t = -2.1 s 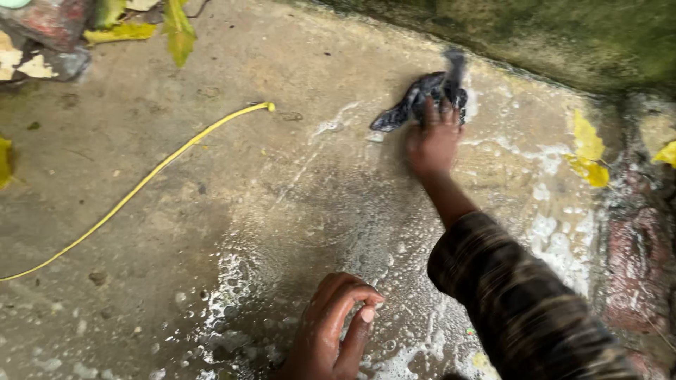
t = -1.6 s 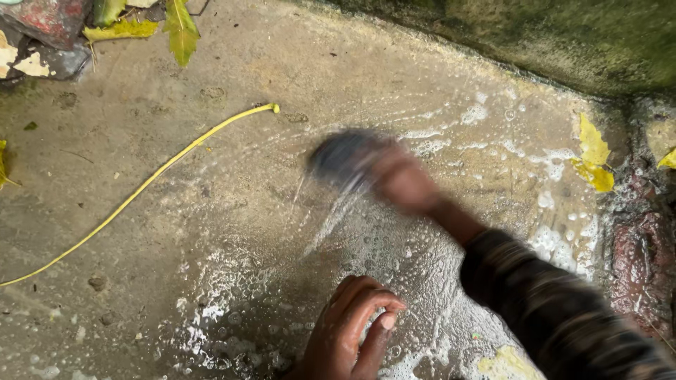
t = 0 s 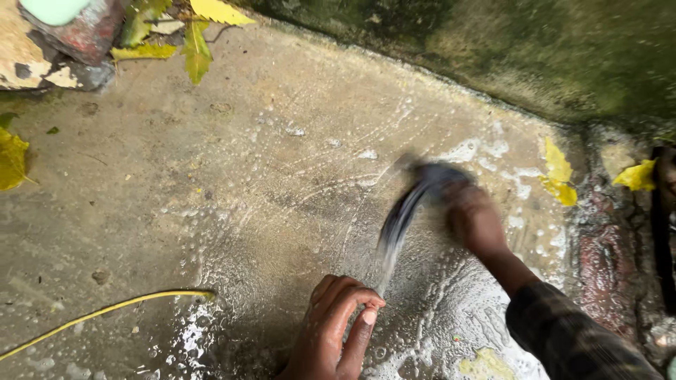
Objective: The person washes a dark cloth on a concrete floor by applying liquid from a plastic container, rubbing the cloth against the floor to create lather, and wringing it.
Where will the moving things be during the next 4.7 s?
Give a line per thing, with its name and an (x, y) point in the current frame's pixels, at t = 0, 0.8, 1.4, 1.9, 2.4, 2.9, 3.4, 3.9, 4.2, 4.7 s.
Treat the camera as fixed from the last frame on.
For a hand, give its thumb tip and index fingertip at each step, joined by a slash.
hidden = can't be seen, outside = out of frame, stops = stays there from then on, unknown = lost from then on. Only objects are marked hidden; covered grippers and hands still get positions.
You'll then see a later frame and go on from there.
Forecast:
dark wet cloth: (420, 188) (477, 276) (367, 315) (404, 293) (464, 98) (430, 96) (407, 252) (371, 232) (352, 230) (500, 166)
left hand: (371, 306)/(375, 307) (406, 378)/(401, 355) (336, 268)/(379, 266) (449, 339)/(436, 291) (512, 27)/(476, 50) (440, 32)/(443, 74) (405, 252)/(386, 238) (363, 221)/(345, 205) (331, 236)/(312, 196) (313, 221)/(312, 201)
right hand: (456, 199)/(466, 188) (493, 283)/(495, 275) (392, 365)/(393, 312) (433, 273)/(395, 247) (487, 56)/(451, 45) (446, 70)/(447, 61) (430, 264)/(425, 243) (443, 224)/(444, 220) (339, 274)/(330, 234) (479, 174)/(501, 163)

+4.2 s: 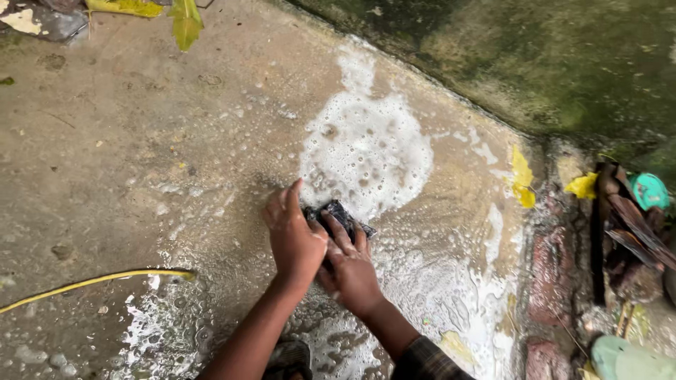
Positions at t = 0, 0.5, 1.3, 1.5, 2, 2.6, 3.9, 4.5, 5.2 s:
dark wet cloth: (336, 221) (474, 168) (493, 155) (418, 95) (387, 125) hidden (407, 250) (496, 209) (503, 214)
left hand: (314, 226)/(297, 184) (298, 209)/(298, 190) (288, 200)/(288, 187) (288, 198)/(290, 183) (309, 196)/(312, 187) (362, 252)/(364, 244) (414, 322)/(419, 320) (408, 265)/(410, 263) (376, 275)/(378, 276)
right hand: (320, 264)/(314, 224) (454, 174)/(475, 166) (463, 150)/(479, 137) (402, 108)/(425, 87) (401, 149)/(382, 127) (371, 276)/(361, 256) (409, 288)/(414, 264) (471, 233)/(483, 208) (489, 227)/(510, 203)

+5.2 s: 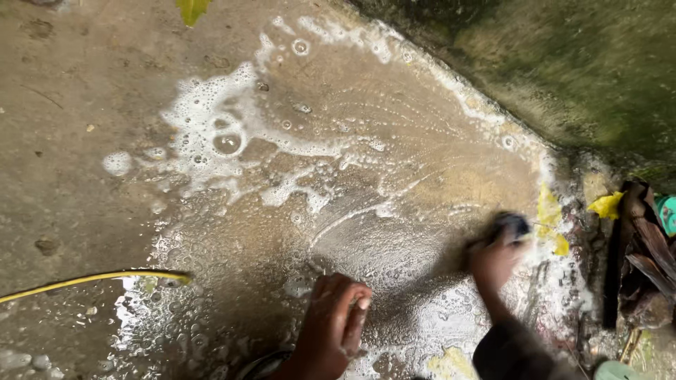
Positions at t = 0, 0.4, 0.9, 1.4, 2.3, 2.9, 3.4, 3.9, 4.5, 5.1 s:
dark wet cloth: (508, 229) (291, 246) (349, 199) (343, 189) (287, 98) (146, 188) outside (188, 272) outside (75, 159)
thin yellow cord: (93, 278) (93, 278) outside outside stops
left hand: (365, 300)/(367, 299) (271, 290)/(270, 274) (137, 348)/(126, 322) (154, 371)/(136, 346) (289, 119)/(284, 111) (148, 228)/(144, 203) outside (188, 307)/(195, 283) outside (87, 198)/(87, 173)
right hand: (491, 241)/(518, 219) (321, 265)/(313, 237) (333, 232)/(352, 216) (347, 233)/(349, 214) (352, 263)/(344, 252) (306, 268)/(306, 255) (295, 301)/(294, 280) (277, 322)/(280, 296) (285, 319)/(286, 294) (285, 314)/(287, 289)

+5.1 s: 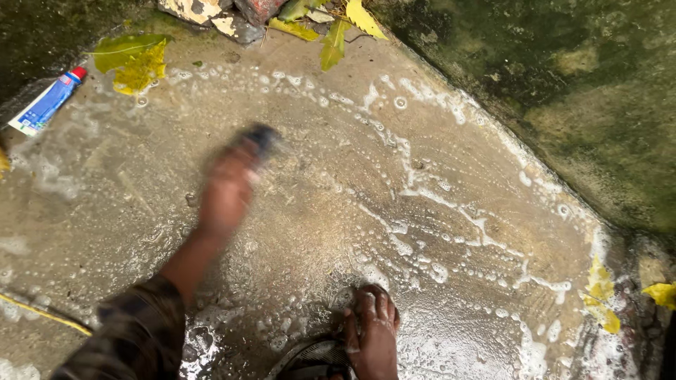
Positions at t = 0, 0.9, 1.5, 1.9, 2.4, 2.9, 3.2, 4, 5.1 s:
dark wet cloth: (255, 142) (350, 205) (391, 253) (372, 250) (386, 237) (381, 212) (358, 263) (371, 317) (260, 184)
left hand: (250, 170)/(258, 153) (334, 200)/(336, 196) (410, 289)/(400, 237) (386, 243)/(391, 222) (408, 212)/(403, 212) (393, 210)/(374, 194) (355, 257)/(344, 251) (344, 295)/(349, 281) (269, 187)/(264, 173)
right hand: (351, 308)/(355, 289) (384, 283)/(385, 275) (408, 267)/(378, 243) (399, 246)/(364, 237) (406, 209)/(378, 200) (405, 187)/(390, 194) (365, 261)/(372, 252) (389, 294)/(383, 276) (418, 278)/(411, 263)

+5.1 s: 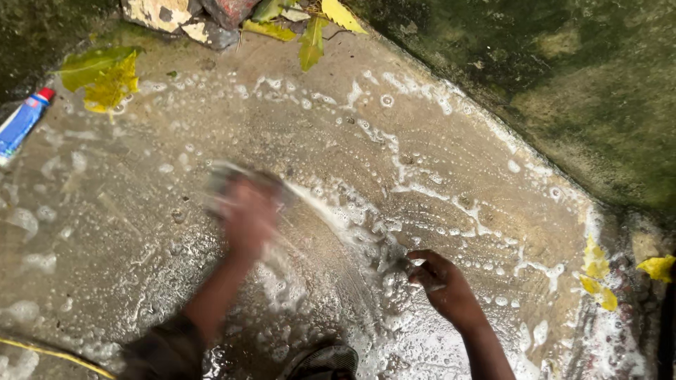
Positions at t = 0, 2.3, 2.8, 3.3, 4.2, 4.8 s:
dark wet cloth: (249, 190) (301, 289) outside (354, 232) (346, 309) (358, 306)
left hand: (259, 193)/(253, 178) (300, 300)/(297, 271) (73, 218)/(54, 201) (346, 250)/(370, 236) (343, 339)/(351, 307) (346, 324)/(348, 292)
right hand: (414, 274)/(406, 259) (308, 337)/(333, 309) (306, 335)/(327, 314) (294, 347)/(305, 315) (343, 306)/(357, 283) (374, 318)/(364, 305)

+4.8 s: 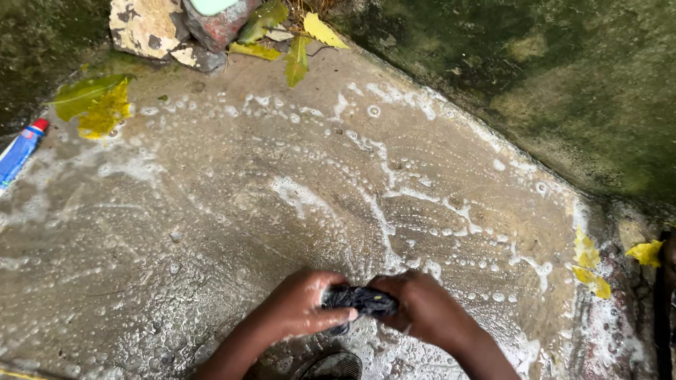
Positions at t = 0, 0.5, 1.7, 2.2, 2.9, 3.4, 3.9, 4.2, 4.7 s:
dark wet cloth: (358, 302) (373, 296) (377, 285) (346, 300) (378, 242) (352, 289) (317, 178) (257, 142) (312, 185)
left hand: (349, 321)/(347, 290) (385, 319)/(391, 239) (371, 289)/(361, 235) (376, 316)/(373, 309) (357, 183)/(363, 178) (375, 335)/(379, 296) (318, 189)/(329, 174) (261, 147)/(271, 138) (305, 196)/(310, 190)
right hand: (375, 311)/(364, 300) (386, 288)/(376, 278) (362, 316)/(366, 279) (357, 284)/(350, 254) (371, 242)/(379, 224) (371, 358)/(363, 350) (388, 327)/(394, 323) (380, 340)/(382, 329) (373, 348)/(362, 330)

